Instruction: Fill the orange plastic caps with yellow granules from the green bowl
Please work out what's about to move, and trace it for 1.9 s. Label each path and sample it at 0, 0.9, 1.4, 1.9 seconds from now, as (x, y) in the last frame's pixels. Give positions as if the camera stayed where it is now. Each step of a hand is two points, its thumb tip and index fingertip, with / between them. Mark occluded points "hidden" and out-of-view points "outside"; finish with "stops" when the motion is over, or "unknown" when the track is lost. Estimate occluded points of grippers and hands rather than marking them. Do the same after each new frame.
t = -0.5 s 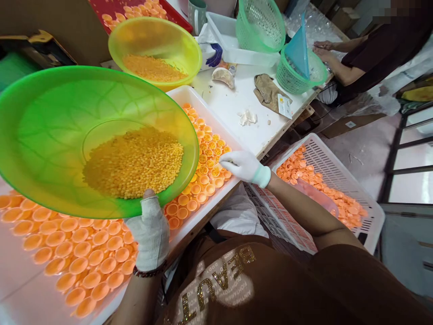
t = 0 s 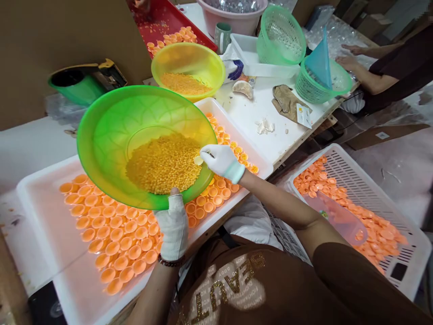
small cream plastic spoon: (201, 159) (253, 159) (236, 158) (199, 165)
right hand: (202, 153)/(200, 158) (252, 161)/(253, 164) (238, 153)/(235, 158) (201, 158)/(201, 161)

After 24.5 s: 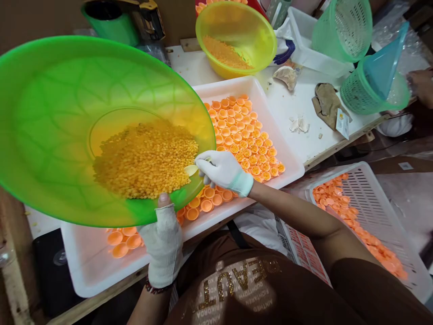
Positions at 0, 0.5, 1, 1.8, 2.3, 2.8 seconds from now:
small cream plastic spoon: (196, 168) (217, 163) (226, 164) (211, 170) (227, 176) (190, 173)
right hand: (197, 163)/(194, 168) (225, 153)/(222, 157) (231, 169)/(224, 169) (216, 159)/(214, 163) (232, 185)/(225, 184) (191, 167)/(189, 171)

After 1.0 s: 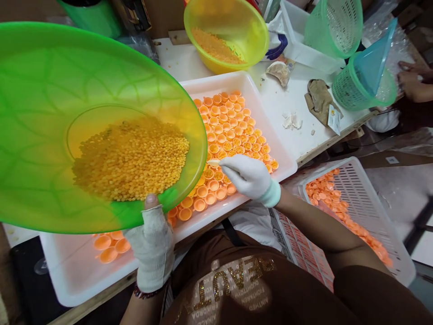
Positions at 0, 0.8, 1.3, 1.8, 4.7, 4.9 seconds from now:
small cream plastic spoon: (218, 162) (202, 170) (219, 175) (181, 173) (183, 172) (194, 172)
right hand: (223, 168)/(216, 168) (207, 158)/(206, 162) (224, 185)/(217, 184) (181, 167)/(179, 171) (184, 163)/(183, 166) (200, 161)/(199, 164)

